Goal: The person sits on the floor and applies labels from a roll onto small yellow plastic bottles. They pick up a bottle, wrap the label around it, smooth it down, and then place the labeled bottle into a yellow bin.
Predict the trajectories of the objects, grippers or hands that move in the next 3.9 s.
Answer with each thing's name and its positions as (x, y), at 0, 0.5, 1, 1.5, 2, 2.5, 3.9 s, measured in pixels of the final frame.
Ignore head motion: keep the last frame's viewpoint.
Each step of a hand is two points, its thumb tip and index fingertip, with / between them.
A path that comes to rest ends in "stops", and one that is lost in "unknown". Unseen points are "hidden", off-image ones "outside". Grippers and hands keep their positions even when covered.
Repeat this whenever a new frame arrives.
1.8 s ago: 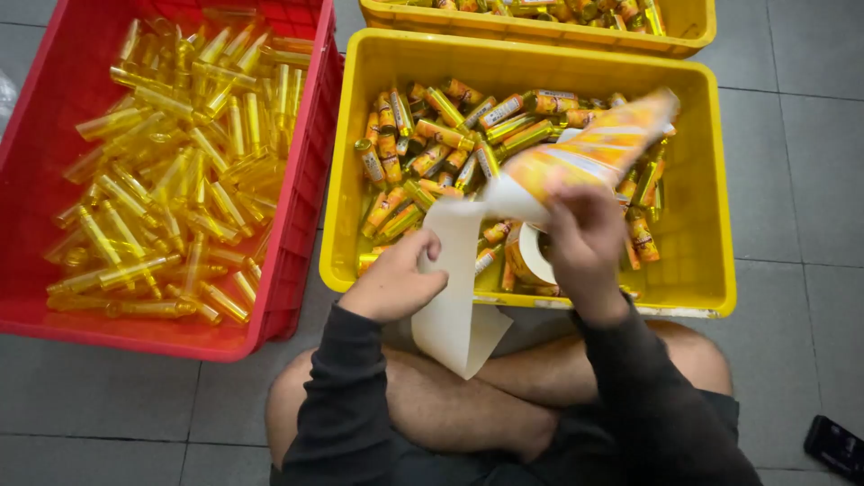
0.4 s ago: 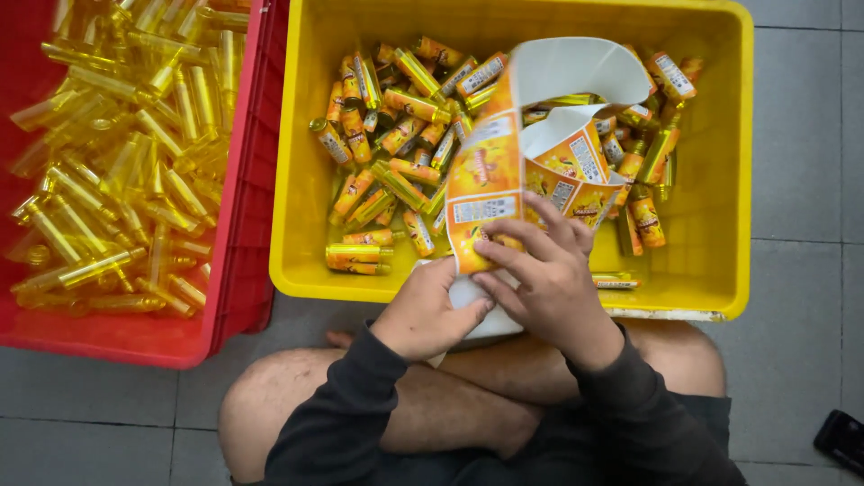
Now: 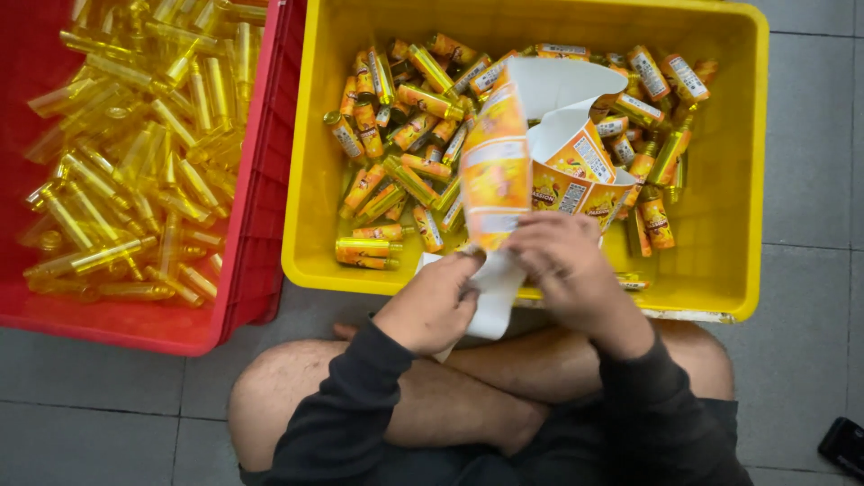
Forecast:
roll of orange labels with white backing strip: (497, 173) (501, 128) (574, 175) stops
orange Passion label: (495, 232) (481, 230) (157, 328) (98, 265) (171, 235) (456, 247) (547, 262)
small yellow plastic bottle: hidden hidden hidden hidden hidden (368, 213) (494, 235)
left hand: (474, 291)/(487, 273) (424, 279)/(423, 236) (149, 340)/(125, 318) (194, 291)/(195, 282) (216, 264)/(205, 247) (373, 271)/(361, 219) (488, 251)/(482, 213)
right hand: (515, 256)/(505, 251) (524, 233)/(513, 229) (187, 326)/(171, 262) (113, 250)/(122, 255) (191, 224)/(194, 227) (468, 259)/(482, 235) (557, 261)/(558, 248)

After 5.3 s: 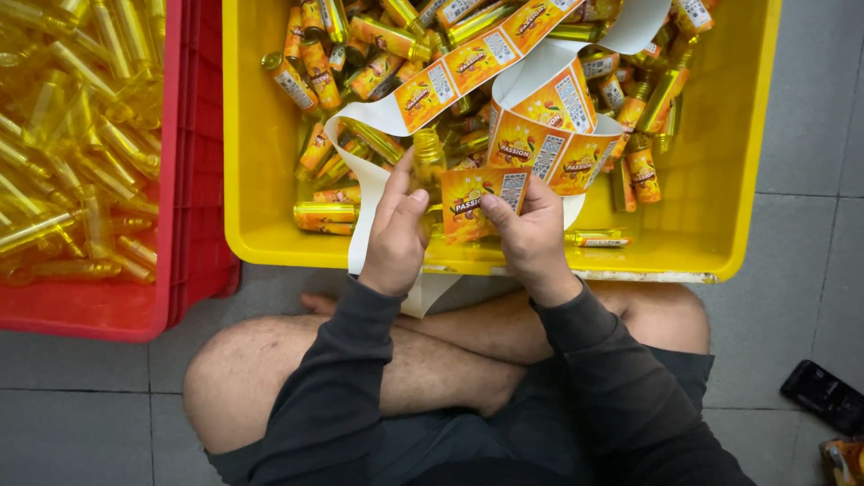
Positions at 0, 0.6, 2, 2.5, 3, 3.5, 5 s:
orange Passion label: (482, 204) (477, 206) (474, 205) (473, 204) (472, 197) (457, 211) (449, 217)
small yellow plastic bottle: (431, 173) (427, 176) (437, 179) (439, 180) (441, 183) (426, 190) (412, 198)
left hand: (419, 194)/(421, 142) (421, 196)/(412, 139) (431, 201)/(421, 144) (452, 210)/(425, 146) (473, 240)/(424, 150) (416, 179)/(434, 146) (420, 186)/(430, 175)
right hand: (492, 199)/(495, 184) (482, 201)/(487, 187) (481, 201)/(485, 185) (480, 200)/(484, 186) (503, 182)/(492, 184) (485, 195)/(486, 211) (463, 207)/(468, 220)

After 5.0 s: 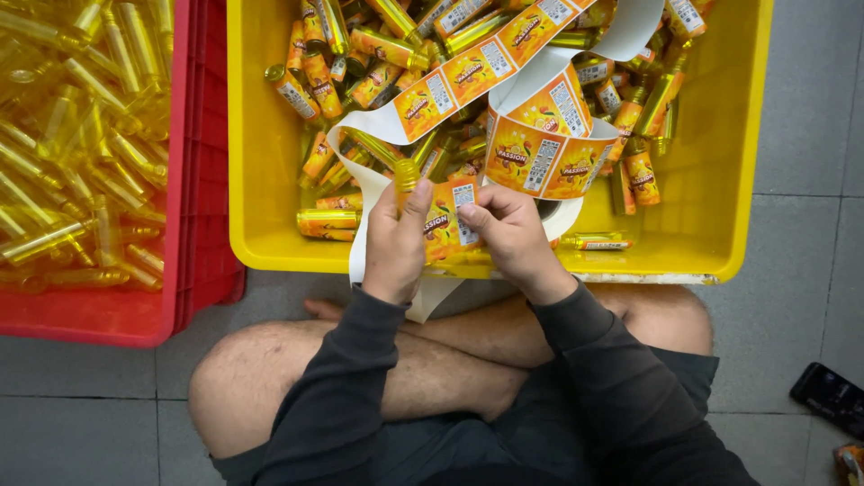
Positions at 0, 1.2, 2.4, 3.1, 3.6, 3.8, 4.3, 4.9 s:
orange Passion label: (448, 219) (449, 201) (447, 204) (448, 199) (442, 207) (442, 206) (440, 212) (442, 220)
small yellow plastic bottle: (412, 200) (429, 190) (430, 194) (432, 191) (430, 195) (431, 195) (424, 200) (417, 203)
left hand: (419, 188)/(429, 177) (447, 234)/(430, 177) (454, 237)/(431, 179) (445, 233)/(429, 174) (443, 222)/(434, 185) (437, 218)/(432, 176) (432, 210)/(428, 174) (429, 190)/(430, 174)
right hand: (462, 208)/(467, 221) (474, 191)/(472, 206) (467, 197)/(468, 215) (468, 190)/(467, 208) (454, 206)/(458, 223) (455, 204)/(460, 225) (452, 208)/(456, 227) (447, 218)/(454, 238)

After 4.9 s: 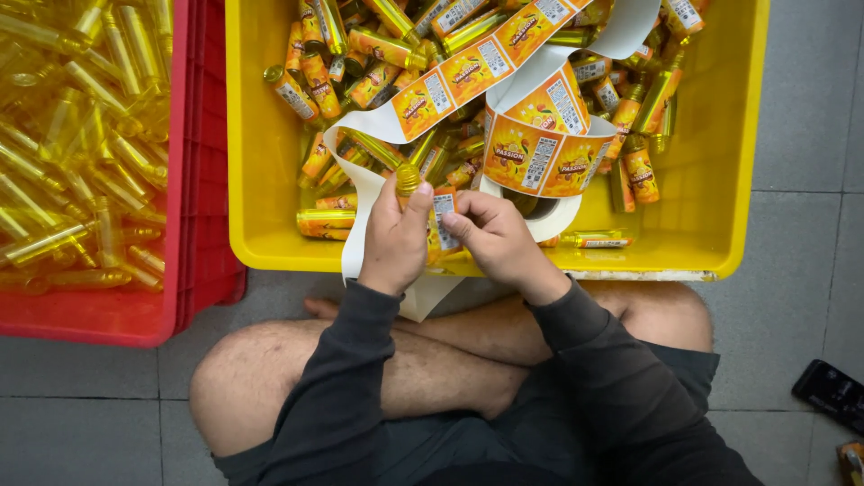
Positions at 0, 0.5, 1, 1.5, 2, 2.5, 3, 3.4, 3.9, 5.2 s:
orange Passion label: (439, 220) (435, 196) (428, 206) (425, 205) (413, 205) (434, 217) (447, 226) (453, 217) (461, 229) (475, 236)
small yellow plastic bottle: (414, 203) (423, 192) (416, 199) (416, 197) (407, 199) (426, 202) (424, 199) (429, 202) (459, 215) (480, 224)
left hand: (426, 189)/(427, 174) (438, 210)/(416, 160) (431, 211)/(427, 177) (423, 202)/(411, 171) (426, 197)/(419, 181) (426, 199)/(424, 174) (428, 196)/(436, 190) (431, 202)/(431, 172) (442, 211)/(453, 182) (464, 232)/(461, 187)
right hand: (444, 217)/(451, 237) (442, 210)/(444, 218) (438, 227)/(439, 217) (430, 232)/(435, 216) (431, 234)/(440, 215) (443, 212)/(445, 220) (447, 227)/(456, 231) (459, 209)/(454, 211) (469, 201)/(476, 224) (481, 202)/(489, 204)

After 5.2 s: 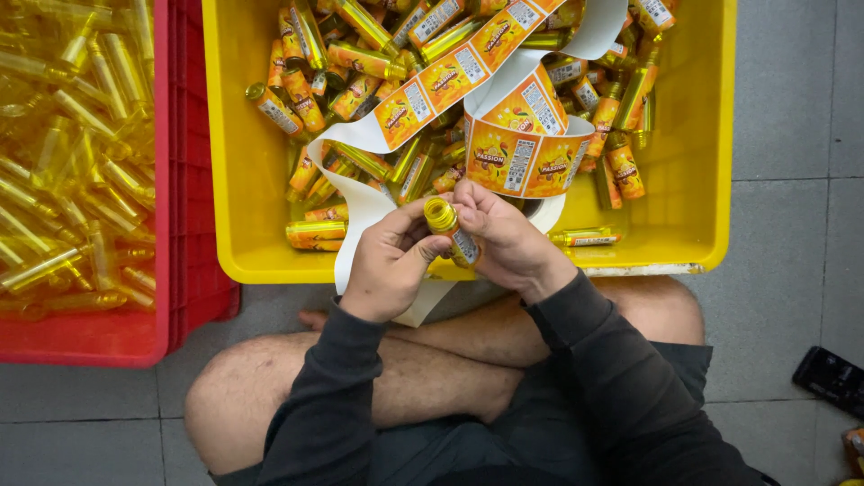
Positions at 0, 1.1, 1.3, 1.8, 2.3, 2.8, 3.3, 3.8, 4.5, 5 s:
roll of orange labels with white backing strip: (494, 97) (494, 97) (494, 97) (494, 97) (501, 88) (533, 124) (469, 140) (493, 121) (491, 142) (520, 152)
orange Passion label: (462, 243) (442, 205) (438, 233) hidden hidden hidden hidden hidden hidden hidden
small yellow plastic bottle: (452, 232) (423, 209) (416, 243) (375, 141) stops
orange Passion label: (405, 113) (405, 113) (405, 113) (405, 113) (405, 113) (521, 141) (426, 186) (469, 185) (522, 208) (675, 216)
left hand: (450, 239)/(446, 196) (417, 218)/(410, 173) (353, 207)/(337, 146) (365, 172)/(314, 126) (398, 196)/(393, 180) (451, 294)/(423, 258) (416, 220)/(391, 178) (438, 249)/(431, 196) (452, 264)/(454, 208) (404, 283)/(399, 282)
right hand: (465, 209)/(474, 210) (461, 191)/(447, 182) (452, 202)/(446, 224) (451, 208)/(439, 169) (446, 207)/(439, 184) (472, 184)/(477, 162) (444, 227)/(491, 170) (447, 228)/(443, 215) (545, 168)/(534, 169) (713, 193)/(699, 175)

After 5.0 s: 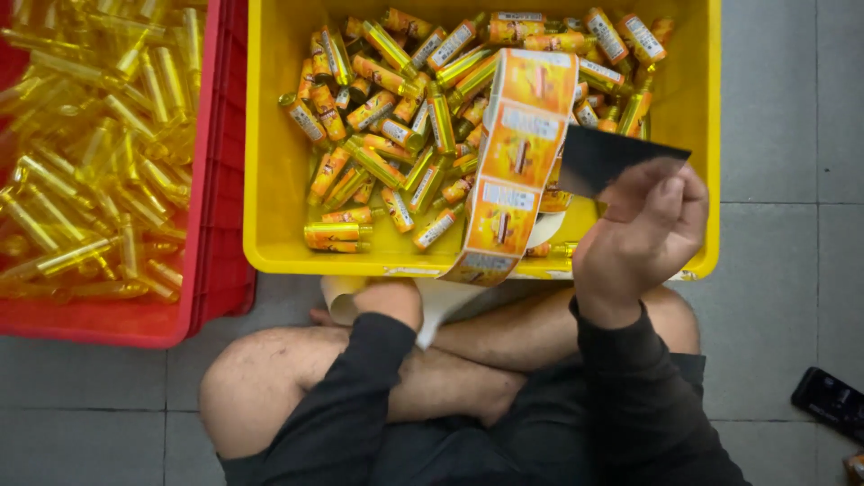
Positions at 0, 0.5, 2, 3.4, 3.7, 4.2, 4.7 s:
roll of orange labels with white backing strip: (516, 169) (501, 152) stops
orange Passion label: (618, 165) (488, 256) (9, 248) (486, 217) (469, 221) stops
left hand: (406, 292)/(401, 292) (418, 359)/(404, 293) (118, 257)/(82, 238) (425, 220)/(411, 180) (412, 216)/(419, 180) (419, 209)/(431, 173) (420, 216)/(429, 179)
right hand: (677, 186)/(665, 171) (505, 252)/(501, 251) (100, 226)/(98, 225) (489, 228)/(492, 209) (481, 234)/(485, 219) stops

